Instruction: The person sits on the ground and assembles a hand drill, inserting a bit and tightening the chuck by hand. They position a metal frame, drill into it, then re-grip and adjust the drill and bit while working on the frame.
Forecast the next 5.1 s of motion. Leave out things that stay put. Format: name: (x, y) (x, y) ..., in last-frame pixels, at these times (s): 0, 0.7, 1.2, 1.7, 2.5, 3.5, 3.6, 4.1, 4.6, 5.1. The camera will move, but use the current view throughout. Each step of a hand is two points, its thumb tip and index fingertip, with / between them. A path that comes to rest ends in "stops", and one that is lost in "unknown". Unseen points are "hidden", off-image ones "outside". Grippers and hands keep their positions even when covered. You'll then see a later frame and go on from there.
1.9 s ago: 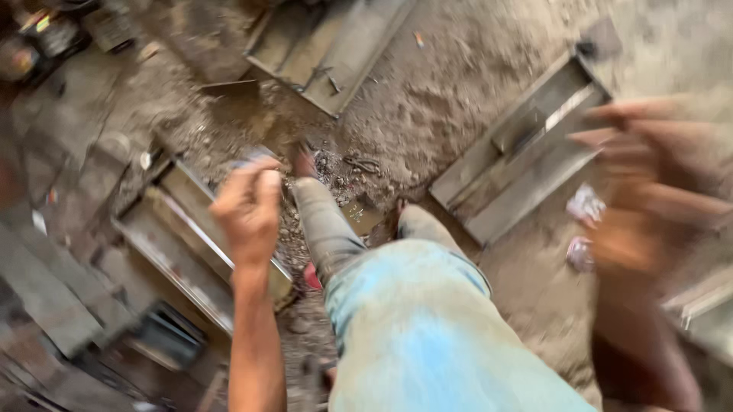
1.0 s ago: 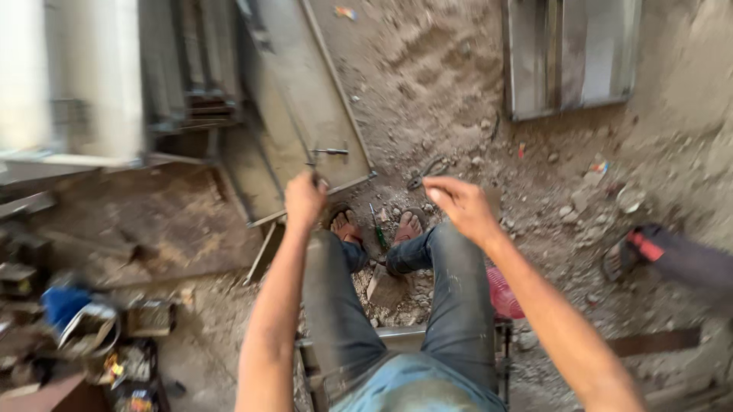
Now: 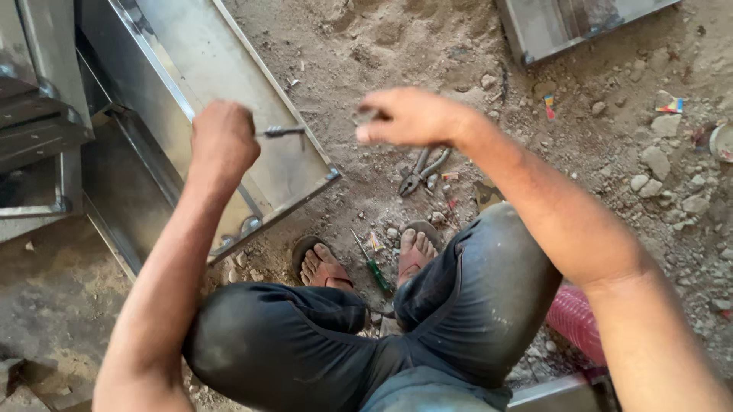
T-handle tap wrench: (282, 132) (438, 166) (421, 197) (422, 203) (441, 183) (429, 177) (429, 181) (438, 183) stops
small dark metal cylinder with plate: hidden (405, 156) (393, 186) (403, 198) (409, 178) (399, 182) (399, 184) (401, 182) (403, 180) (407, 181)
left hand: (245, 132)/(255, 124) (411, 139)/(416, 140) (408, 149)/(392, 175) (425, 158)/(407, 177) (407, 161)/(409, 161) (398, 149)/(394, 161) (398, 152)/(395, 165) (403, 158)/(392, 157) (402, 151)/(396, 153) (413, 151)/(402, 154)
right hand: (349, 141)/(349, 115) (452, 173)/(453, 164) (423, 211)/(422, 189) (416, 216)/(403, 199) (452, 191)/(452, 154) (454, 194)/(440, 166) (443, 200)/(446, 175) (470, 182)/(458, 183) (473, 190)/(461, 173) (473, 179)/(471, 155)

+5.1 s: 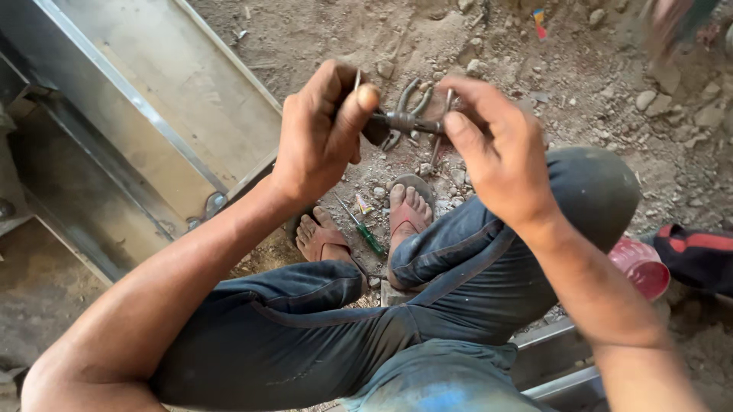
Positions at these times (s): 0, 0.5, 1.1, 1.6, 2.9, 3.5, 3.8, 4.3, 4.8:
T-handle tap wrench: (415, 124) (405, 135) (411, 135) (415, 133) (419, 122) (444, 129) (441, 129) (438, 131) (436, 134)
small dark metal cylinder with plate: (373, 127) (361, 126) (368, 128) (371, 124) (373, 134) (398, 146) stops
left hand: (374, 89)/(364, 97) (341, 77)/(356, 100) (358, 77)/(364, 99) (366, 79)/(366, 98) (373, 74)/(373, 110) (387, 88)/(396, 121) (384, 85)/(394, 118) (384, 88)/(391, 122) (383, 89)/(389, 121)
right hand: (451, 114)/(446, 86) (427, 144)/(427, 123) (430, 133)/(419, 139) (435, 129)/(423, 135) (434, 142)/(422, 123) (452, 142)/(442, 115) (450, 142)/(438, 115) (448, 149)/(433, 118) (445, 149)/(430, 122)

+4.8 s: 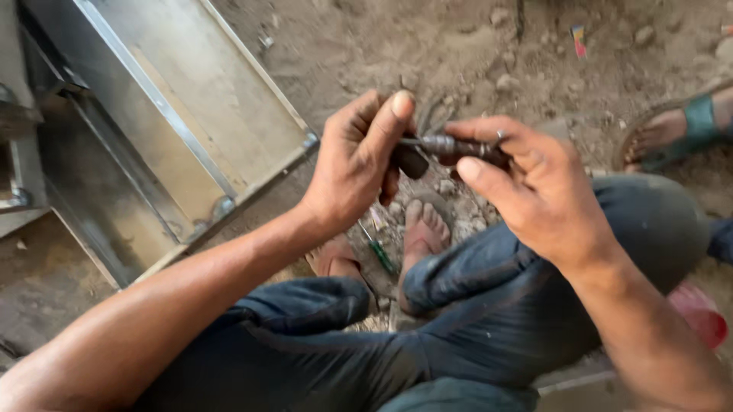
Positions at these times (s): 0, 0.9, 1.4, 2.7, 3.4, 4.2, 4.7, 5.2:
T-handle tap wrench: (456, 148) (454, 145) (436, 140) (447, 134) (445, 131) (451, 124) (448, 124) (451, 130)
small dark metal cylinder with plate: (409, 159) (407, 157) (402, 153) (404, 147) (405, 148) (406, 140) (404, 139) (406, 145)
left hand: (401, 96)/(406, 132) (396, 98)/(402, 132) (388, 92)/(399, 129) (405, 108)/(395, 118) (399, 100)/(393, 119) (397, 97)/(395, 109) (398, 94)/(393, 106) (405, 103)/(398, 113)
right hand: (465, 165)/(450, 134) (461, 164)/(447, 133) (457, 145)/(446, 125) (493, 136)/(479, 106) (490, 142)/(484, 100) (503, 135)/(505, 96) (498, 125)/(476, 110) (502, 128)/(481, 116)

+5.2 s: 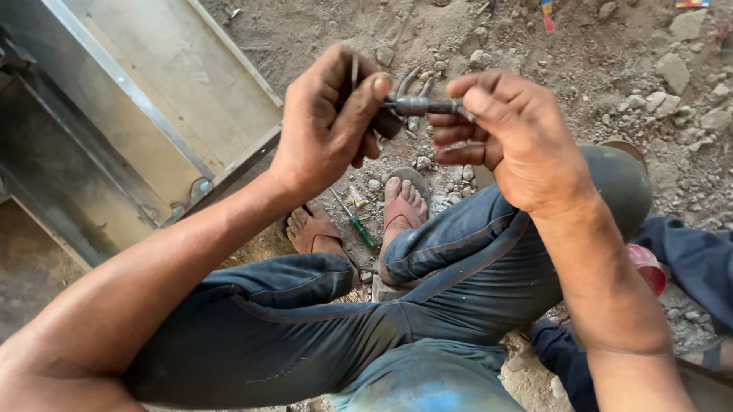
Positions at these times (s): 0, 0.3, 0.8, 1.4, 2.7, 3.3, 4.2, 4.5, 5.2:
left hand: (382, 79)/(376, 89) (381, 77)/(374, 89) (385, 81)/(377, 93) (383, 80)/(376, 92) (393, 81)/(386, 88) (391, 79)/(390, 89) (388, 80)/(388, 88) (389, 79)/(388, 91) (385, 77)/(380, 90)
right hand: (476, 104)/(456, 92) (458, 116)/(471, 91) (482, 98)/(459, 105) (474, 112)/(485, 77) (482, 99)/(474, 92) (465, 119)/(472, 110) (479, 103)/(468, 81) (470, 114)/(484, 80) (491, 97)/(468, 83)

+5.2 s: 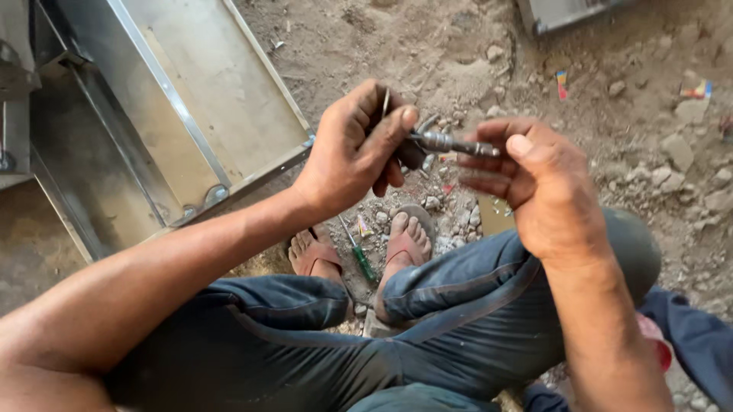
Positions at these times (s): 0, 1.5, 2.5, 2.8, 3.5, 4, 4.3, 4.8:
right hand: (507, 145)/(486, 131) (498, 148)/(501, 155) (506, 147)/(476, 143) (504, 140)/(499, 130) (496, 157)/(489, 139) (511, 137)/(500, 143) (498, 154)/(503, 122) (501, 153)/(510, 106)

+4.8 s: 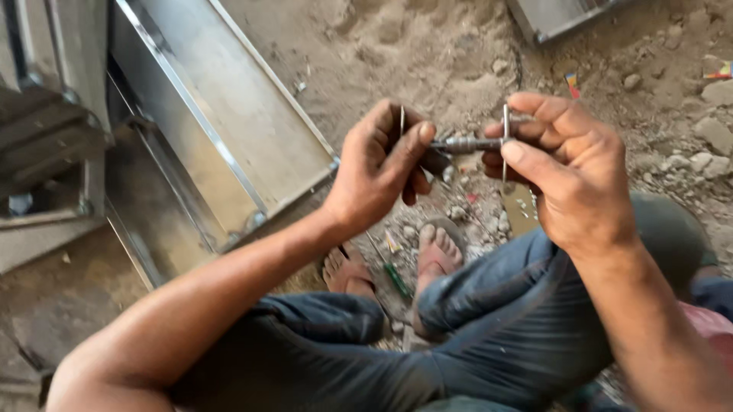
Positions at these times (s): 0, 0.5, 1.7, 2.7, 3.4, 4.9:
small dark metal cylinder with plate: (434, 160) (434, 162) (426, 158) (424, 160) stops
left hand: (426, 126)/(423, 133) (426, 127)/(422, 135) (416, 124)/(413, 131) stops
right hand: (514, 147)/(516, 103) (507, 155)/(499, 129) (500, 154)/(492, 133) (508, 150)/(502, 127) (495, 158)/(501, 146) (504, 139)/(512, 135)

